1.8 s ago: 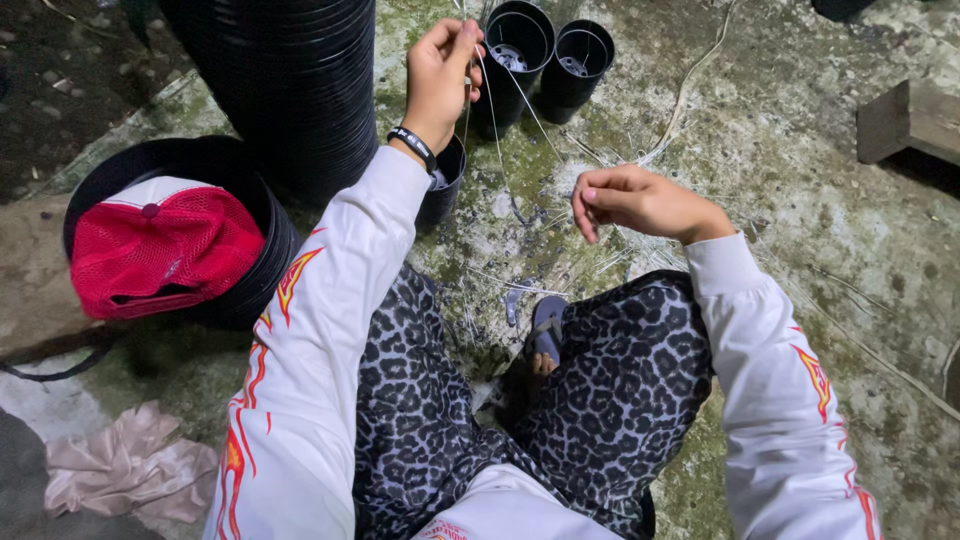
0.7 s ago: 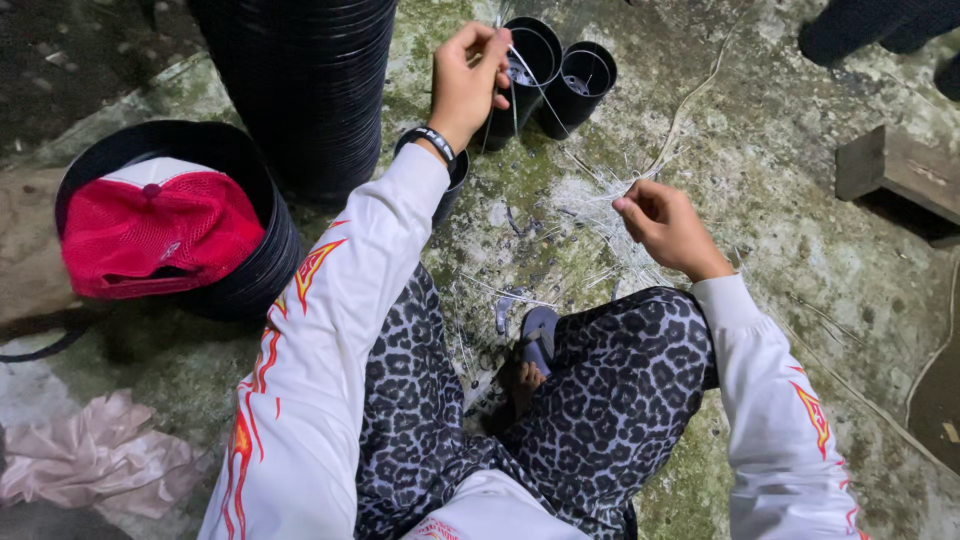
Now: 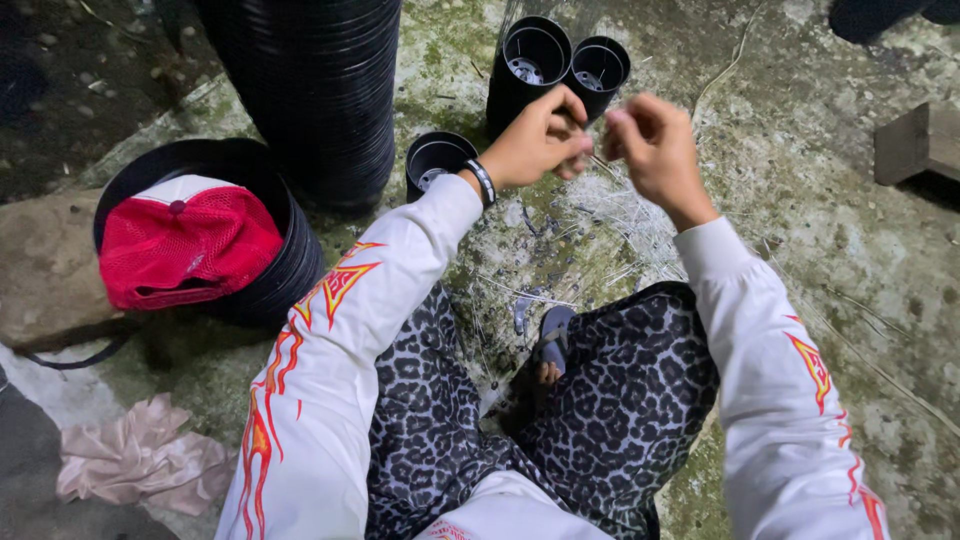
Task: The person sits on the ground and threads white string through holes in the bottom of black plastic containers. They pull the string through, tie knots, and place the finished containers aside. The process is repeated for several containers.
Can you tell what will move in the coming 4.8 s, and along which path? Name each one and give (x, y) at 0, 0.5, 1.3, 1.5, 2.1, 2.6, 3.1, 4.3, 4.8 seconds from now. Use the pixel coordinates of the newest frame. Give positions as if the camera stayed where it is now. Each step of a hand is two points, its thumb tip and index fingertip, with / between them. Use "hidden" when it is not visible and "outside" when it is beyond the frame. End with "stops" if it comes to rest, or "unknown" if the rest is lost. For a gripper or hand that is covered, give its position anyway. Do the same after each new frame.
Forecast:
small black plastic pot: (439, 162) (439, 162) (439, 162) (439, 162) (459, 159) (569, 224) (550, 256) (542, 248) (542, 248)
three-strand white wire hanger: (594, 150) (672, 126) (663, 121) (680, 116) (668, 114) (912, 30) (732, 122) (547, 194) (552, 91)
left hand: (585, 141)/(580, 126) (554, 146)/(543, 177) (531, 145)/(506, 154) (468, 186)/(463, 179) (456, 173)/(453, 182) (524, 271)/(525, 267) (545, 318)/(525, 294) (462, 223)/(468, 223) (439, 193)/(444, 193)
right hand: (612, 115)/(613, 131) (768, 84)/(751, 102) (760, 78)/(745, 105) (704, 87)/(704, 112) (685, 85)/(686, 113) outside (959, 129)/(922, 96) (637, 242)/(623, 236) (613, 261)/(611, 245)

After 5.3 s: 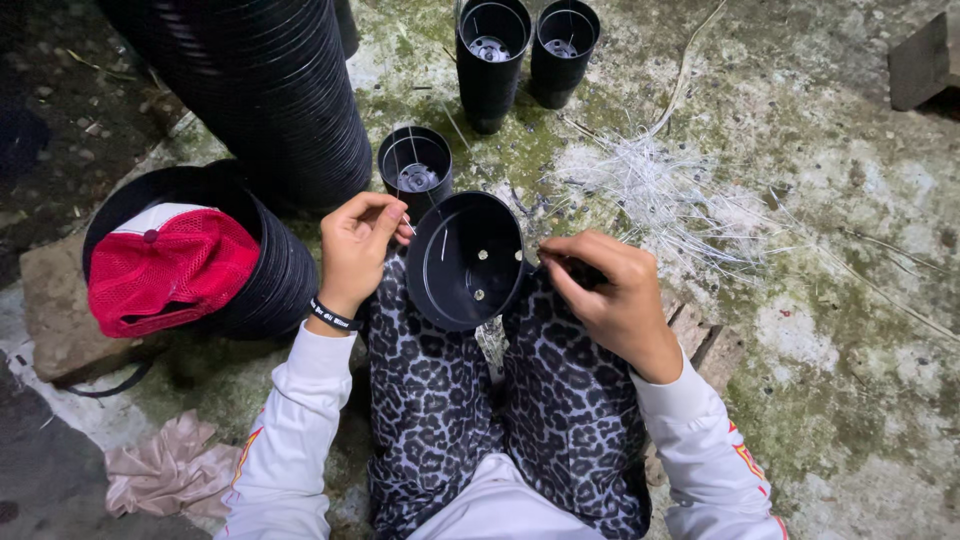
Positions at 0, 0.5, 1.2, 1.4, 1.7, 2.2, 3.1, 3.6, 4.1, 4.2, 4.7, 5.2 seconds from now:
small black plastic pot: (466, 261) (466, 261) (466, 261) (466, 261) (456, 259) (449, 263) (478, 252) (481, 277) (483, 276) (483, 276) (485, 265) (485, 267)
three-strand white wire hanger: (477, 120) (478, 122) (474, 93) (474, 96) (477, 100) (467, 101) (514, 85) (522, 83) (524, 84) (521, 84) (540, 79) (546, 87)
left hand: (399, 207)/(405, 206) (399, 208)/(405, 206) (393, 225)/(400, 220) (396, 226)/(402, 221) (396, 228)/(402, 223) (392, 225)/(400, 221) (401, 217)/(406, 210) (467, 241)/(468, 227) (466, 234)/(469, 220) (467, 235)/(468, 221) (458, 224)/(452, 222) (466, 227)/(458, 224)
right hand: (552, 264)/(549, 246) (542, 263)/(539, 243) (557, 231)/(557, 214) (537, 238)/(548, 216) (516, 241)/(542, 199) (526, 225)/(554, 178) (479, 305)/(474, 281) (563, 280)/(570, 265) (564, 278)/(569, 264) (563, 276)/(568, 264) (544, 275)/(549, 262) (542, 277)/(548, 264)

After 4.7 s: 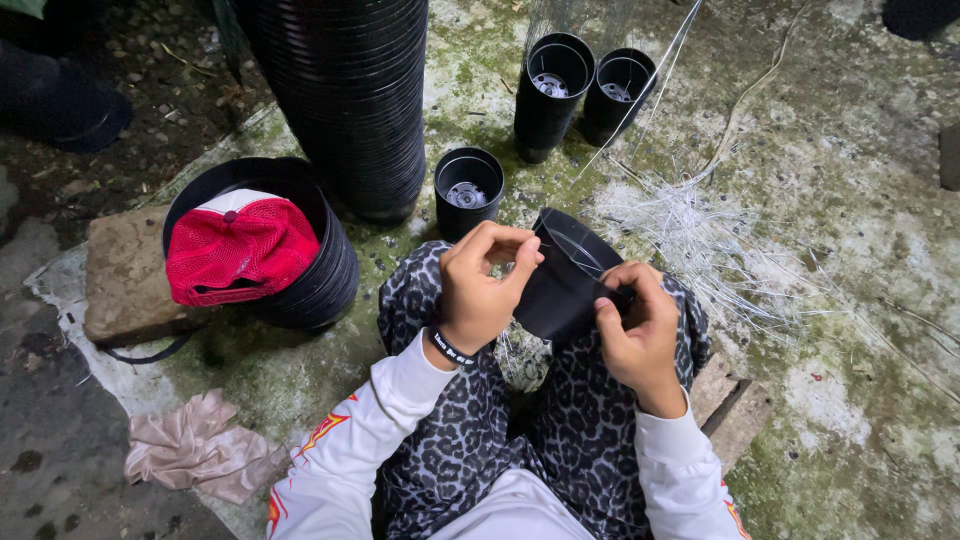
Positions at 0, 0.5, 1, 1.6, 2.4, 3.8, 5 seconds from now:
small black plastic pot: (567, 279) (566, 281) (564, 283) (561, 286) (547, 293) (548, 272) (542, 263)
three-strand white wire hanger: (630, 120) (634, 128) (602, 128) (599, 121) (486, 120) (566, 148) (561, 164)
left hand: (534, 241)/(529, 238) (540, 245)/(533, 241) (525, 277)/(529, 259) (529, 273)/(528, 258) (528, 290)/(526, 284) (538, 319)/(535, 310) (539, 317)/(538, 303)
right hand: (601, 301)/(609, 289) (600, 302)/(608, 290) (592, 315)/(599, 305) (586, 322)/(595, 309) (589, 328)/(594, 317) (592, 55)/(574, 65) (559, 280)/(560, 282)

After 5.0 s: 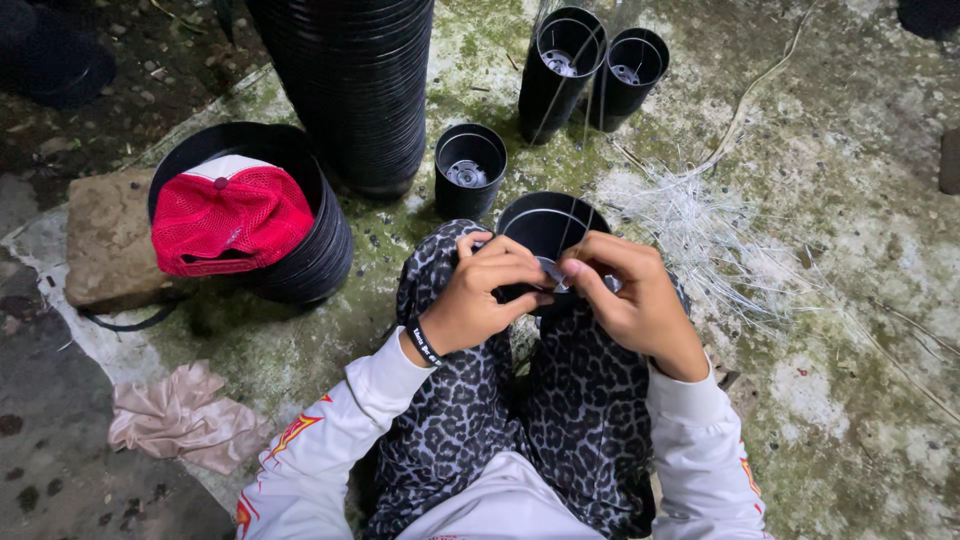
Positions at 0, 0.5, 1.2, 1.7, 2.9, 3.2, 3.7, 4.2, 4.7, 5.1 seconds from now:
small black plastic pot: (550, 247) (550, 246) (554, 248) (559, 251) (569, 271) (581, 265) (614, 366) (563, 261) (551, 265) (549, 267)
three-strand white wire hanger: (578, 143) (595, 141) (588, 143) (561, 142) (463, 185) (568, 171) (652, 304) (648, 129) (659, 167) (671, 170)
left hand: (544, 303)/(544, 289) (547, 300)/(544, 288) (544, 303)/(547, 284) (557, 300)/(549, 293) (522, 298)/(523, 280) (540, 312)/(513, 252) (534, 326)/(567, 259) (563, 291)/(554, 285) (563, 307)/(564, 297) (568, 303)/(561, 294)
right hand: (569, 266)/(569, 268) (574, 249)/(570, 263) (567, 252)/(563, 259) (573, 318)/(576, 294) (535, 341)/(537, 324) (561, 337)/(566, 320) (688, 416)/(705, 387) (648, 289)/(663, 262) (591, 271)/(586, 267) (597, 261)/(591, 265)

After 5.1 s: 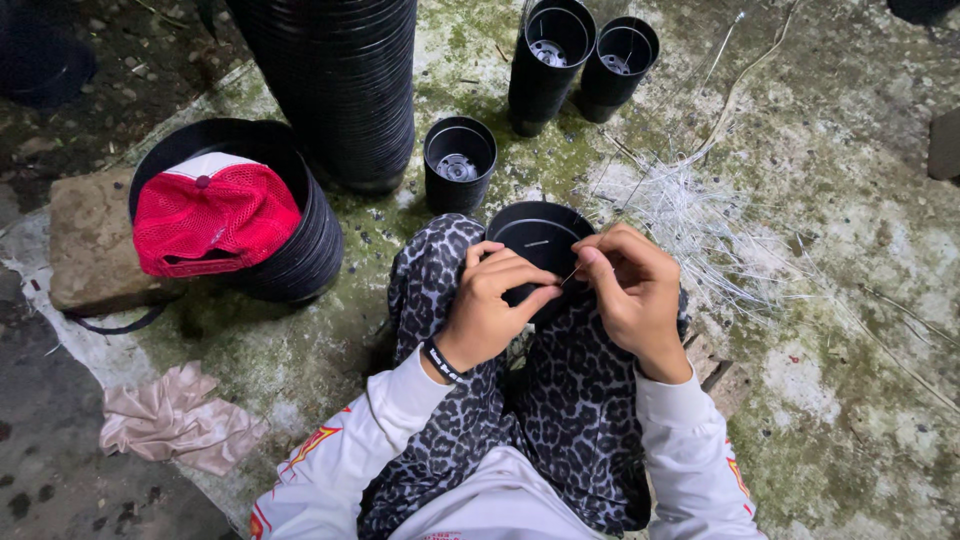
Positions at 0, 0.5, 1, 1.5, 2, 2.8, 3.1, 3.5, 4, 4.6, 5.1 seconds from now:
small black plastic pot: (538, 256) (541, 254) (537, 256) (560, 251) (571, 245) (588, 322) (669, 217) (651, 138) (602, 21) (567, 26) (567, 41)
three-strand white wire hanger: (657, 158) (639, 134) (618, 155) (627, 160) (623, 166) (714, 250) (686, 142) (658, 61) outside outside outside
left hand: (557, 292)/(551, 284) (555, 299)/(568, 296) (551, 302)/(555, 290) (539, 286)/(534, 279) (530, 279)/(527, 242) (532, 270)/(565, 206) (594, 206)/(605, 177) (615, 177)/(619, 145) (584, 206)/(583, 151) (579, 212)/(578, 174) (587, 229)/(585, 189)
right hand: (585, 249)/(579, 254) (580, 241)/(576, 244) (582, 270)/(568, 257) (551, 305)/(565, 298) (547, 310)/(547, 300) (669, 387)/(665, 380) (755, 244)/(803, 197) (622, 184)/(624, 147) (606, 62)/(602, 49) (562, 52)/(572, 49) (557, 65)/(573, 54)

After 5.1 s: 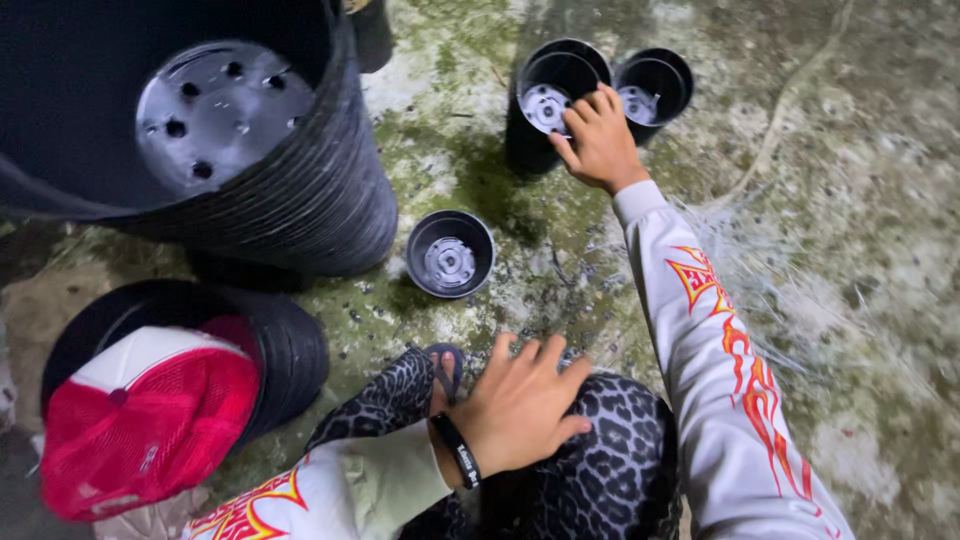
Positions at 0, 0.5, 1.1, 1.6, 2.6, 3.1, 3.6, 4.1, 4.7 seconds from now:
three-strand white wire hanger: hidden (571, 361) (571, 361) (571, 361) (582, 385) (641, 415) (709, 479) outside outside
left hand: (587, 430)/(584, 361) (589, 443)/(582, 363) (601, 482)/(583, 375) (586, 429)/(588, 384) (575, 415)/(563, 357) (580, 397)/(562, 361) (591, 379)/(577, 304) (626, 331)/(636, 324) (604, 493)/(584, 482)
right hand: (549, 135)/(568, 119) (609, 220)/(622, 201) (593, 329)/(603, 310) (560, 424)/(551, 391) (600, 362)/(592, 344) (671, 365)/(668, 350) (712, 391)/(715, 381) (702, 435)/(694, 413) (795, 413)/(766, 407)

